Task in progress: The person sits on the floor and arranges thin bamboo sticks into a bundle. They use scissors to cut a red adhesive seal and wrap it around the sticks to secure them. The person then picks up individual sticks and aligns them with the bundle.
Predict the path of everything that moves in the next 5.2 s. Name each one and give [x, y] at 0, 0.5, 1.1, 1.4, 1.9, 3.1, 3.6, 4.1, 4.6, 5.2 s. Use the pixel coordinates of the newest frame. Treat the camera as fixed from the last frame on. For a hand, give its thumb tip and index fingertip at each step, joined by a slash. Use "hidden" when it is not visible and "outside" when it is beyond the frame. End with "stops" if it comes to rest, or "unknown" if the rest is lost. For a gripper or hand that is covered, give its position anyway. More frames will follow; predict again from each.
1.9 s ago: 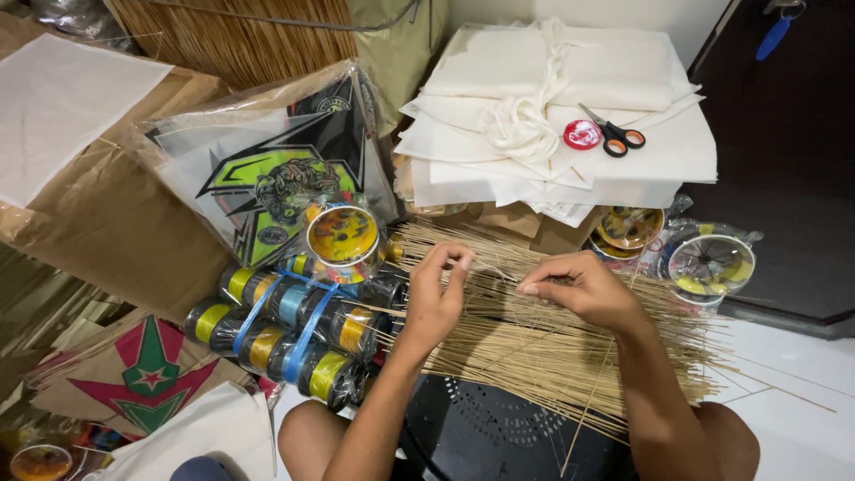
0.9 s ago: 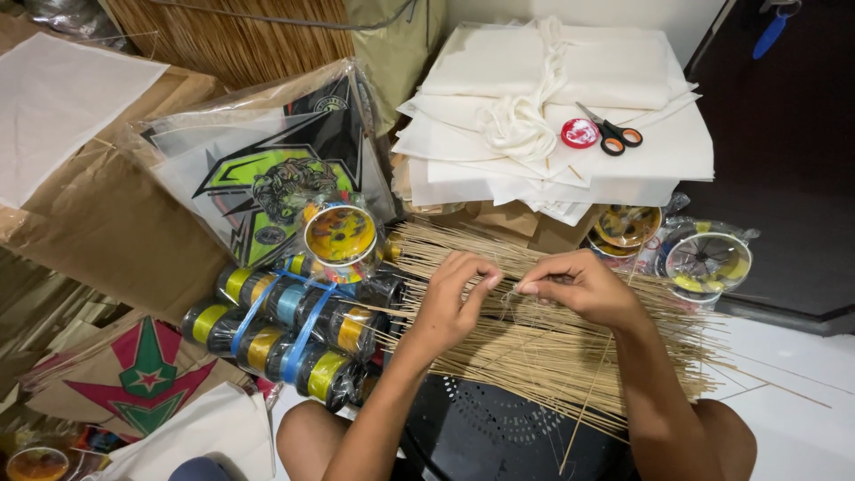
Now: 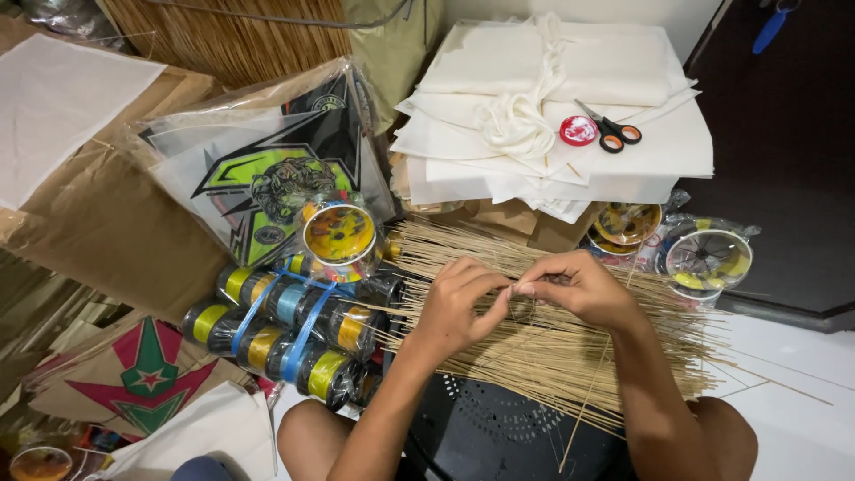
thin white thread: [514, 289] [510, 285] [498, 275] [531, 286] [512, 286] [473, 274] [511, 281] [539, 277] hidden hidden
left hand: [510, 292]/[511, 288] [504, 286]/[505, 286] [454, 261]/[456, 264] [408, 248]/[410, 252] [534, 305]/[530, 271] [369, 241]/[380, 247] [477, 277]/[479, 261] [321, 283]/[314, 274] [499, 342]/[490, 270] [424, 240]/[456, 244]
right hand: [517, 289]/[512, 292] [514, 290]/[508, 293] [526, 288]/[522, 291] [539, 293]/[533, 291] [524, 296]/[513, 294] [537, 297]/[530, 296] [538, 294]/[532, 291] [541, 273]/[535, 269] [489, 289]/[482, 283] [487, 332]/[478, 290]

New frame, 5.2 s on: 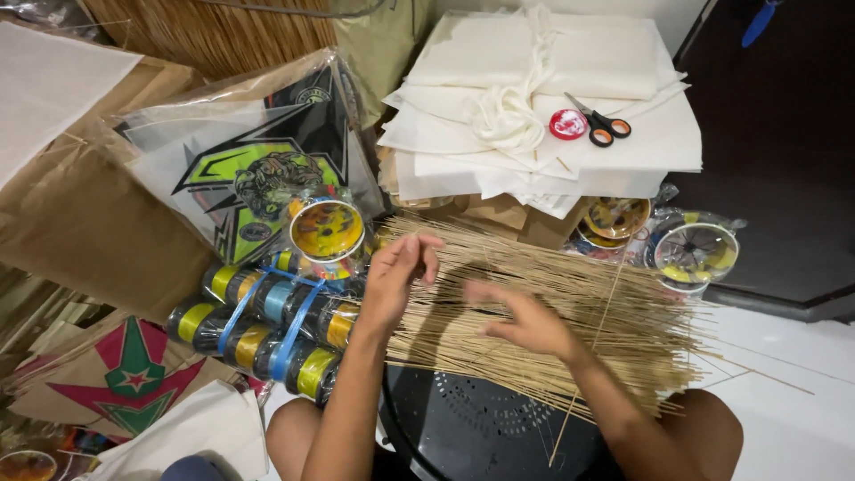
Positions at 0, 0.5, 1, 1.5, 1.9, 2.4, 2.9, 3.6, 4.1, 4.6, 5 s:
crossed bamboo stick kite frame: [590, 351] [590, 351] [590, 351] [590, 351] [590, 351] [590, 351] [559, 356] [532, 344] [542, 340] [532, 370] [532, 370]
thin white thread: hidden hidden hidden [497, 236] [504, 240] [517, 253] [525, 253] [432, 271] [441, 274] [445, 282] [449, 280]
left hand: [410, 237]/[443, 241] [304, 213]/[320, 195] [419, 258]/[410, 241] [476, 235]/[472, 221] [513, 248]/[517, 235] [495, 258]/[498, 253] [463, 252]/[467, 251] [425, 251]/[427, 252] [436, 253]/[440, 261] [445, 257]/[449, 260] [447, 259]/[453, 261]
right hand: [475, 329]/[466, 287] [535, 264]/[529, 260] [491, 243]/[484, 236] [506, 212]/[504, 228] [505, 230]/[507, 247] [547, 247]/[542, 241] [590, 250]/[587, 266] [745, 156]/[736, 143] [668, 220]/[676, 231] [528, 251]/[510, 236] [518, 253]/[517, 252]

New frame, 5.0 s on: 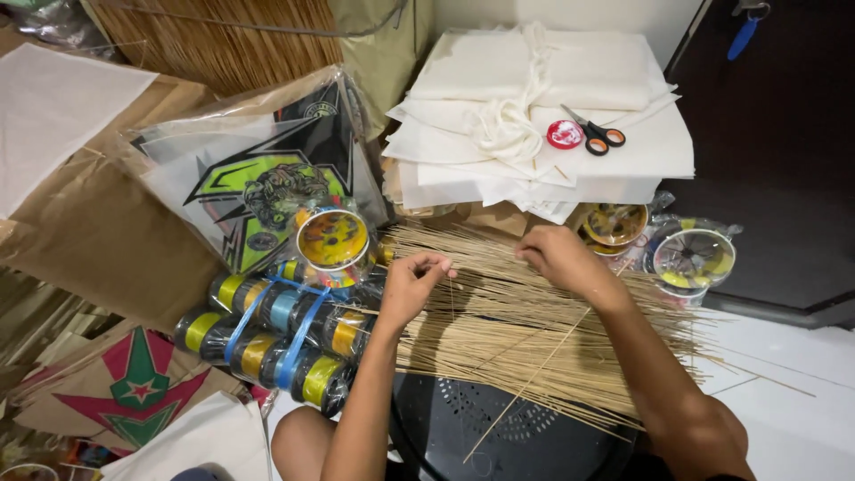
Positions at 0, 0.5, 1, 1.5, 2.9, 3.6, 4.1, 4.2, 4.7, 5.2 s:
crossed bamboo stick kite frame: [537, 371] [536, 369] [533, 346] [526, 343] [543, 352] [543, 352] [515, 348] [495, 349] [486, 339] [490, 325]
thin white thread: [453, 283] [495, 265] [537, 240] [557, 250] [448, 277] [445, 276] [456, 259] [456, 257] [463, 263] hidden
left hand: [451, 263]/[457, 264] [446, 261]/[450, 262] [426, 256]/[431, 259] [417, 255]/[420, 257] [451, 260]/[454, 260] [444, 260]/[448, 260] [414, 257]/[418, 253] [395, 254]/[398, 250] [377, 257]/[381, 257] [389, 248]/[354, 240]
right hand: [519, 257]/[519, 256] [554, 267]/[557, 268] [681, 217]/[686, 239] [767, 197]/[756, 207] [455, 271]/[455, 266] [480, 246]/[476, 256] [496, 258]/[493, 259] [510, 258]/[507, 255] [548, 274]/[551, 264] [553, 271]/[550, 272]

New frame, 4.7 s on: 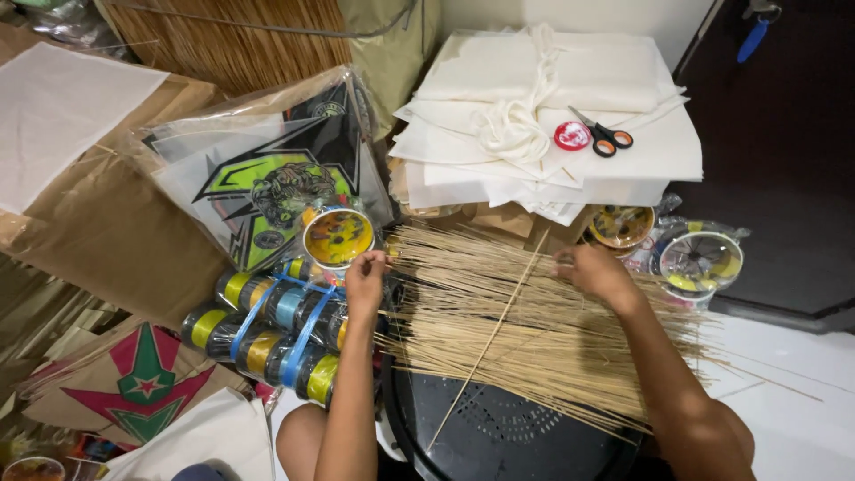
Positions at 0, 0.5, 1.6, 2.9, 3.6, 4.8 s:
crossed bamboo stick kite frame: [490, 338] [494, 325] [469, 326] [406, 323] [347, 257] [449, 271]
thin white thread: [468, 262] hidden [539, 244] hidden hidden hidden
left hand: [382, 256]/[386, 255] [394, 247]/[360, 238] [482, 310]/[489, 311] [416, 303]/[424, 317] [341, 243]/[361, 248] [445, 242]/[461, 245]
right hand: [553, 274]/[556, 264] [558, 271]/[555, 272] [559, 251]/[551, 252] [688, 213]/[672, 214] [679, 233]/[678, 230] [458, 241]/[449, 235]

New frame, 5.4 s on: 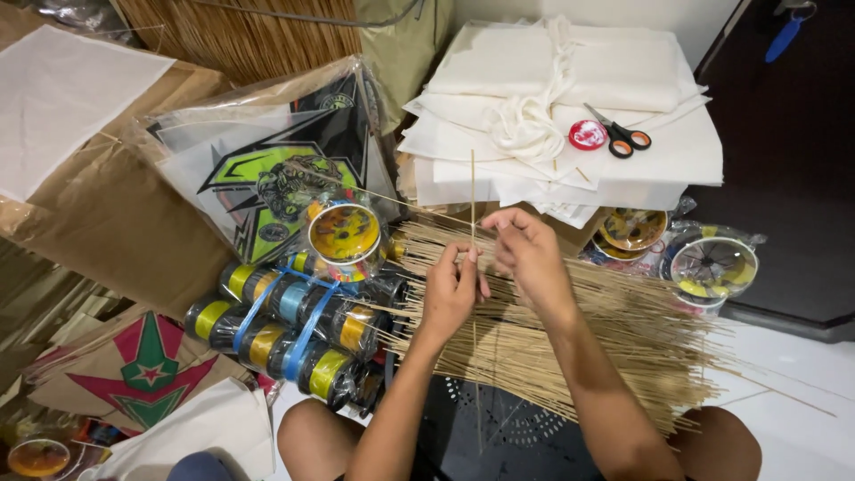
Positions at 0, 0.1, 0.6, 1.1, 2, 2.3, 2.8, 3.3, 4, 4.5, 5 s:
crossed bamboo stick kite frame: [474, 283] [476, 285] [477, 289] [468, 290] [474, 288] [476, 290] [472, 291] [477, 290] [482, 298] [485, 301] [489, 304]
left hand: [471, 253]/[482, 255] [472, 254]/[483, 256] [469, 259]/[479, 247] [466, 259]/[472, 250] [471, 262]/[478, 251] [472, 257]/[476, 246] [474, 259]/[475, 249] [481, 261]/[482, 251] [482, 267]/[484, 257] [486, 270]/[489, 258] [489, 272]/[494, 258]
right hand: [501, 223]/[484, 222] [500, 221]/[485, 221] [488, 226]/[472, 227] [501, 232]/[488, 241] [477, 240]/[464, 224] [469, 253]/[464, 218] [484, 262]/[474, 225] [483, 255]/[478, 225] [486, 241]/[490, 239] [484, 242]/[490, 247] [487, 248]/[492, 250]

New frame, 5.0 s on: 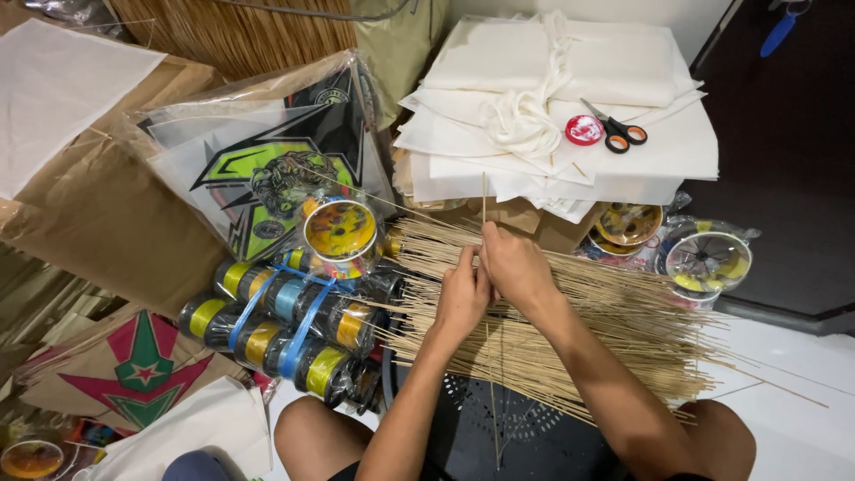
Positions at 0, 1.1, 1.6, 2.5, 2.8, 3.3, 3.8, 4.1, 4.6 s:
crossed bamboo stick kite frame: [486, 299] [489, 301] [470, 307] [496, 314] [497, 317] [508, 321] [499, 321] [490, 324] [486, 325]
left hand: [486, 268]/[491, 253] [486, 266]/[492, 254] [460, 258]/[465, 252] [494, 278]/[500, 273] [495, 282]/[502, 275] [505, 289]/[514, 274] [498, 289]/[508, 276] [488, 278]/[505, 278] [485, 277]/[500, 283]
right hand: [484, 243]/[489, 245] [481, 242]/[488, 246] [528, 222]/[513, 202] [492, 204]/[488, 194] [494, 201]/[488, 192] [489, 204]/[485, 196] [493, 201]/[487, 195] [493, 203]/[489, 197] [499, 201]/[494, 193]

